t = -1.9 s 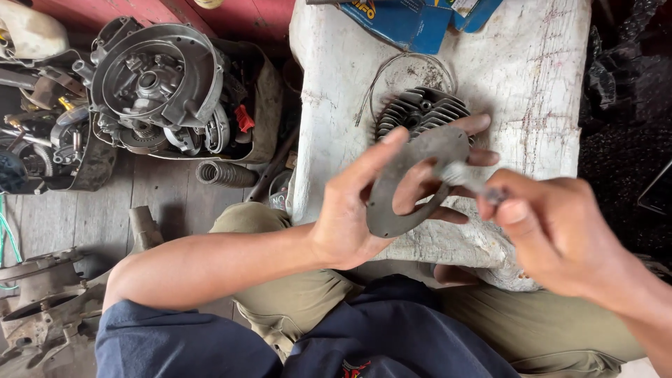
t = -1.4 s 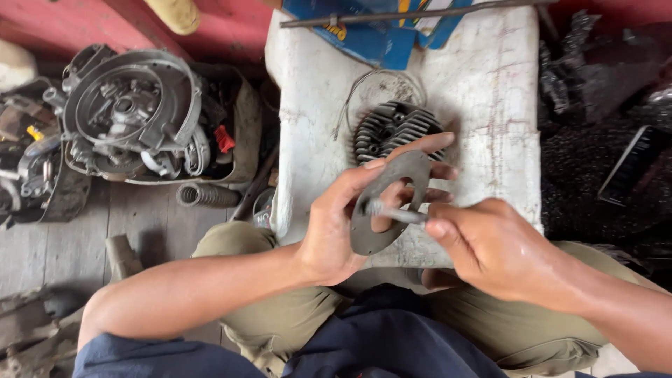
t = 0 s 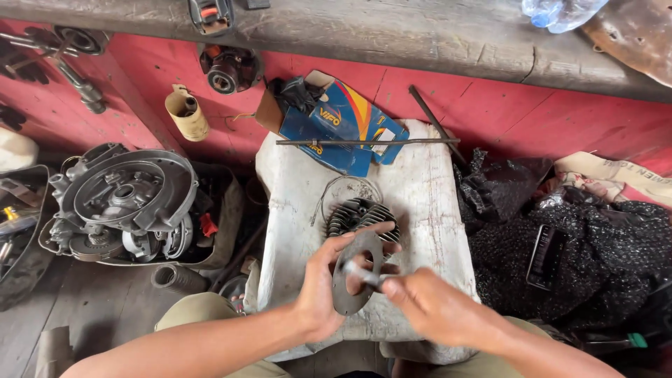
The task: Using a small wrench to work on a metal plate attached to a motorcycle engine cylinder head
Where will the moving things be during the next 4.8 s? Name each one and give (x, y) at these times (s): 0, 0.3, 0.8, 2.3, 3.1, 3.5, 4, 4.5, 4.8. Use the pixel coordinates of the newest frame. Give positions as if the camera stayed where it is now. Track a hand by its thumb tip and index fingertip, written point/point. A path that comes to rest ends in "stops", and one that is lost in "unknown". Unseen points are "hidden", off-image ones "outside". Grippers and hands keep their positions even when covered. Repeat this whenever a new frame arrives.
gray metal ring plate: (357, 273) (357, 272) (367, 266) (361, 257) (363, 264) stops
small toothbrush-style scrub brush: (369, 276) (371, 276) (374, 271) (366, 284) (375, 267) (364, 287) (365, 285) (358, 302) (362, 293)
left hand: (351, 236)/(390, 226) (350, 234)/(391, 228) (360, 230)/(399, 223) (353, 224)/(396, 213) (355, 230)/(398, 217) (353, 229)/(397, 217) stops
right hand: (385, 289)/(412, 315) (385, 285)/(413, 310) (394, 278)/(421, 303) (385, 291)/(411, 321) (393, 276)/(421, 311) (384, 291)/(415, 319) (385, 292)/(415, 322) (379, 303)/(410, 328) (381, 298)/(414, 325)

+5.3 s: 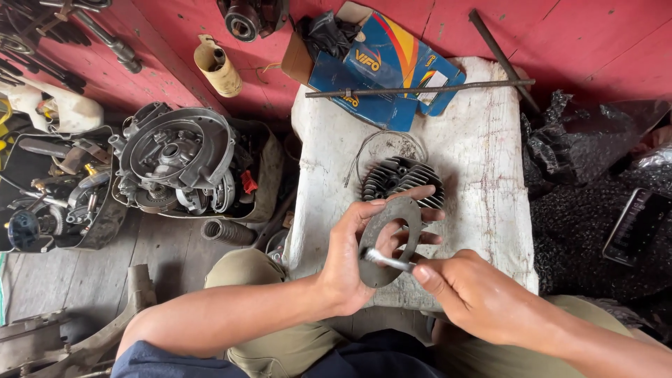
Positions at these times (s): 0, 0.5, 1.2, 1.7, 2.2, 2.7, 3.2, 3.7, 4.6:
small toothbrush-style scrub brush: (396, 264) (410, 241) (397, 265) (402, 257) (408, 241) (410, 238) (403, 257) (402, 257) (398, 262)
right hand: (415, 270)/(448, 298) (429, 254)/(458, 292) (416, 271)/(454, 297) (421, 266)/(458, 292) (426, 254)/(457, 290) (431, 247)/(468, 277) (422, 262)/(459, 291) (421, 261)/(458, 293) (419, 266)/(452, 297)

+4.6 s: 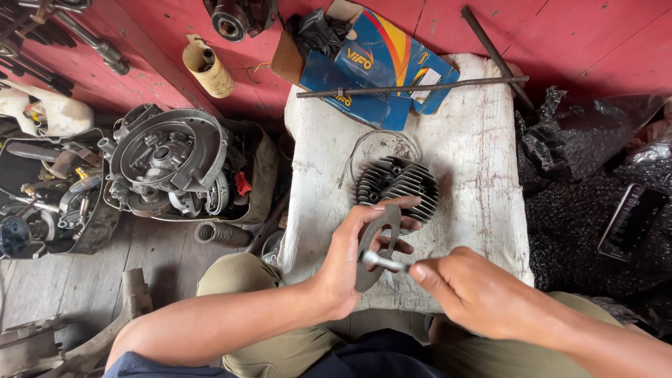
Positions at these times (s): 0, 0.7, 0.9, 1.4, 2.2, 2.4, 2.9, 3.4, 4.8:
small toothbrush-style scrub brush: (392, 265) (401, 236) (389, 262) (397, 246) (387, 267) (403, 233) (408, 238) (419, 228) (407, 264)
left hand: (377, 207)/(421, 202) (377, 204)/(421, 201) (376, 206)/(418, 201) (376, 205)/(421, 201) (373, 207)/(418, 201) (375, 209)/(417, 203) (379, 208)/(425, 207) (370, 203)/(421, 192) (390, 215)/(435, 220)
right hand: (413, 268)/(446, 299) (420, 244)/(462, 274) (408, 269)/(443, 300) (415, 257)/(447, 292) (405, 275)/(435, 301) (422, 240)/(458, 271) (432, 243)/(456, 256) (442, 237)/(463, 251) (422, 266)/(454, 260)

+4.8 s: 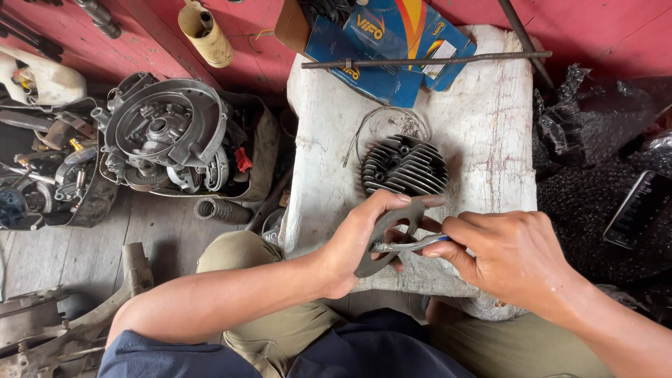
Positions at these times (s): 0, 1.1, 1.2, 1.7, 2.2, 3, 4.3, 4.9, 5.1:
gray metal ring plate: (390, 238) (383, 220) (385, 218) (388, 225) (392, 237) (395, 246) (390, 232) (395, 235) (387, 222)
small toothbrush-style scrub brush: (414, 246) (425, 211) (430, 208) (431, 218) (429, 237) (423, 248) (440, 221) (428, 236) (397, 271)
left hand: (401, 195)/(446, 201) (364, 180)/(424, 153) (365, 185)/(426, 149) (376, 191)/(435, 162) (397, 199)/(450, 191) (415, 206)/(454, 225) (397, 192)/(449, 193) (402, 192)/(452, 202) (384, 182)/(437, 186)
right hand: (429, 248)/(463, 243) (447, 221)/(473, 249) (450, 218)/(484, 247) (451, 226)/(476, 241) (444, 240)/(467, 237) (429, 246)/(485, 250) (453, 228)/(483, 241) (442, 242)/(468, 249) (412, 275)/(448, 276)

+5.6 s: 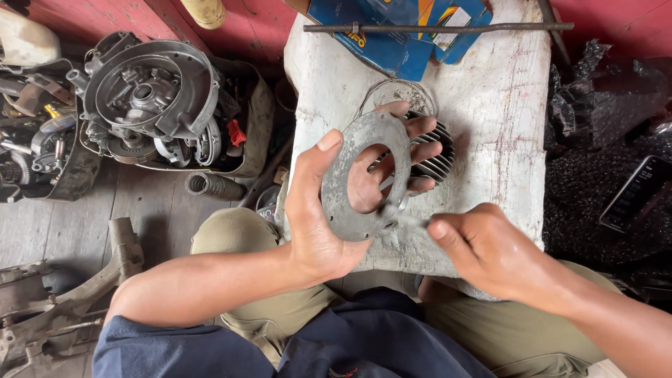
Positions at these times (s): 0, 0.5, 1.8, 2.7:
gray metal ring plate: (365, 177) (365, 173) (370, 183) (398, 206)
small toothbrush-style scrub brush: (412, 220) (403, 228) (418, 192) (447, 191)
left hand: (334, 139)/(406, 107) (331, 133)/(406, 102) (332, 146)/(408, 114) (403, 167)/(444, 155)
right hand: (430, 227)/(463, 257) (425, 235)/(461, 261) (441, 203)/(478, 236) (458, 194)/(497, 202)

